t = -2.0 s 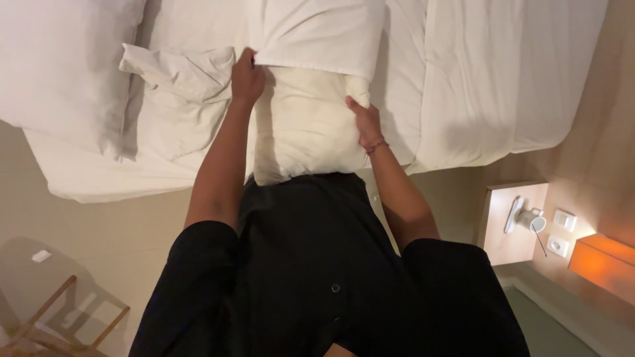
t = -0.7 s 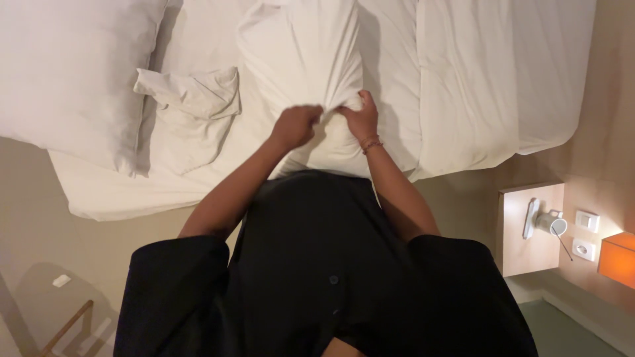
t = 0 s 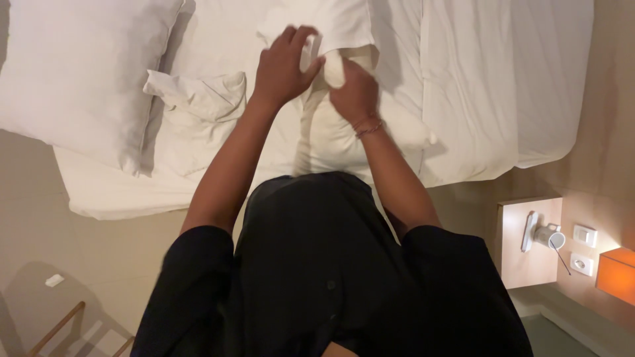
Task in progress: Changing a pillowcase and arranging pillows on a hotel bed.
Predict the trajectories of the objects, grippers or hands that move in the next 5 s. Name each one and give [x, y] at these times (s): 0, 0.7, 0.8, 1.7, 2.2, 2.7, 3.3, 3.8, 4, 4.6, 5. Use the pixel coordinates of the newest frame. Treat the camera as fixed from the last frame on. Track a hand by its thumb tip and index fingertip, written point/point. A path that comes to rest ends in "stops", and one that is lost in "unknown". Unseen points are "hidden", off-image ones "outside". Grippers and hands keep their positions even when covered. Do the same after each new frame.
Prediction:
cream pillow: [347, 119] [327, 124] [324, 125] [295, 133] [286, 143] [285, 142] [289, 144] [286, 143] [300, 149] [318, 151] [330, 147]
white pillowcase: [327, 25] [289, 58] [286, 59] [256, 52] [250, 69] [255, 73] [244, 85] [240, 88] [254, 92] [276, 78] [271, 74]
left hand: [324, 61]/[313, 36] [274, 107]/[278, 103] [270, 100]/[272, 97] [247, 93]/[236, 73] [238, 122]/[235, 126] [249, 121]/[226, 99] [248, 146]/[247, 140] [242, 152]/[238, 149] [256, 168]/[255, 166] [300, 130]/[308, 118] [298, 136]/[311, 130]
right hand: [330, 76]/[332, 61] [347, 88]/[354, 77] [327, 95]/[345, 80] [271, 95]/[285, 103] [261, 114]/[273, 118] [265, 113]/[272, 118] [298, 107]/[292, 108] [310, 109]/[311, 111] [330, 113]/[331, 117] [327, 111]/[330, 108] [348, 101]/[352, 91]

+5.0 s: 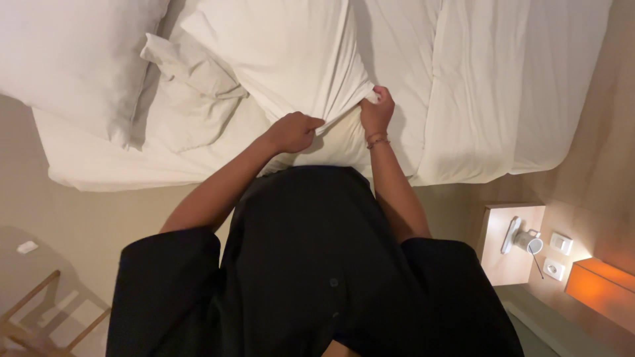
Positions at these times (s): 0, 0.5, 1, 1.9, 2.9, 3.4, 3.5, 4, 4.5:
cream pillow: [339, 141] [348, 122] [321, 132] [290, 140] [312, 140] [316, 139] [317, 141] [314, 123] [321, 114]
white pillowcase: [288, 58] [332, 18] [284, 49] [271, 43] [248, 50] [275, 25] [279, 26] [292, 8] [282, 4]
left hand: [311, 128]/[325, 123] [336, 50]/[330, 13] [295, 97]/[296, 90] [253, 113]/[246, 99] [285, 129]/[293, 120] [310, 102]/[314, 96] [308, 110]/[316, 108] [288, 85]/[289, 85] [315, 102]/[317, 87]
right hand: [364, 96]/[369, 85] [335, 89]/[341, 80] [310, 119]/[333, 90] [272, 115]/[283, 112] [313, 101]/[320, 79] [326, 89]/[339, 58] [328, 89]/[343, 66] [331, 95]/[345, 63] [334, 65]/[347, 33]

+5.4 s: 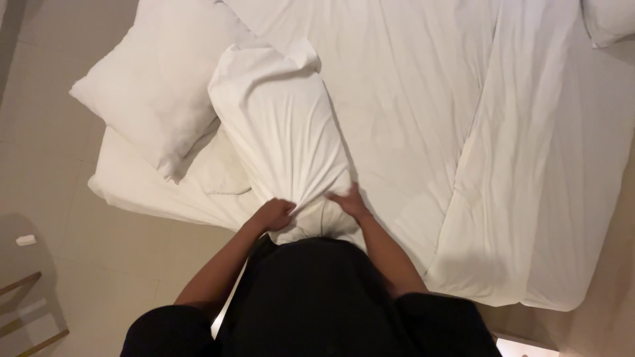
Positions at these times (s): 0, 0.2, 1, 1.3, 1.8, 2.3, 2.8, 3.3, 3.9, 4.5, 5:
cream pillow: [317, 216] [323, 229] [350, 202] [321, 218] [344, 237] [357, 214] [338, 226] [340, 217] [330, 209] [348, 198] [353, 139]
white pillowcase: [280, 127] [295, 142] [331, 143] [317, 150] [316, 173] [349, 153] [335, 165] [337, 157] [329, 149] [334, 127] [325, 182]
left hand: [290, 216]/[287, 214] [288, 229]/[281, 226] [313, 203]/[319, 190] [302, 198]/[296, 171] [356, 224]/[354, 221] [346, 185]/[343, 149] [316, 213]/[317, 213] [327, 195]/[331, 172] [325, 176]/[329, 171] [290, 136]/[295, 118] [296, 109]/[294, 102]
right hand: [326, 194]/[348, 180] [343, 210]/[358, 203] [394, 173]/[413, 175] [347, 192]/[370, 176] [352, 209]/[376, 191] [359, 179]/[372, 165] [347, 189]/[358, 178] [342, 188]/[348, 192] [347, 180]/[356, 171] [422, 182]/[429, 174] [412, 185]/[428, 163]

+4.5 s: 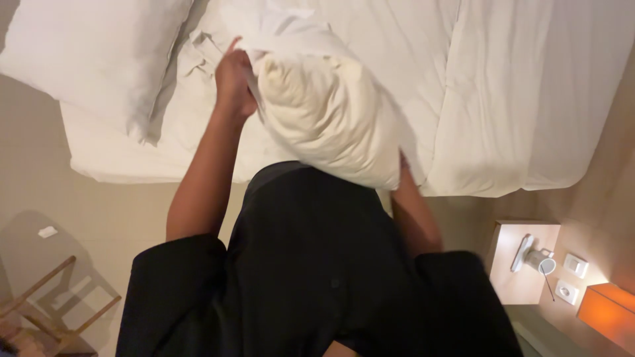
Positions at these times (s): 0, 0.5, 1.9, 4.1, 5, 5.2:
cream pillow: [327, 114] [318, 42] [368, 33] outside hidden hidden
white pillowcase: [293, 32] [299, 102] [376, 92] [368, 2] hidden hidden
left hand: [245, 54]/[246, 31] [238, 15]/[233, 7] [278, 2]/[281, 15] outside unknown
right hand: [407, 77]/[413, 65] [398, 85]/[413, 55] [474, 33]/[477, 34] outside unknown

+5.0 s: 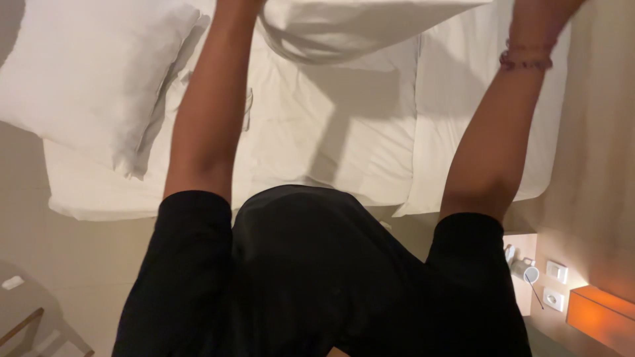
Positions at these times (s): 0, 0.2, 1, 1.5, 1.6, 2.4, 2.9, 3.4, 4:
cream pillow: hidden hidden [328, 43] [320, 54] [320, 58] [312, 65] [325, 58] [320, 86] [315, 103]
white pillowcase: hidden hidden [328, 43] [320, 54] [320, 58] [312, 65] [325, 58] [320, 86] [315, 103]

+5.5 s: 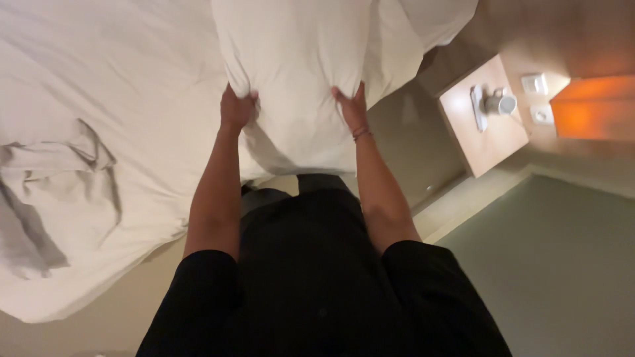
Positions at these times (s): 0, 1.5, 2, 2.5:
cream pillow: [296, 74] [394, 18] outside outside
white pillowcase: [296, 74] [394, 18] outside outside
left hand: [255, 92]/[238, 76] outside outside outside
right hand: [334, 88]/[351, 76] [405, 71]/[401, 59] [408, 84]/[404, 81] outside

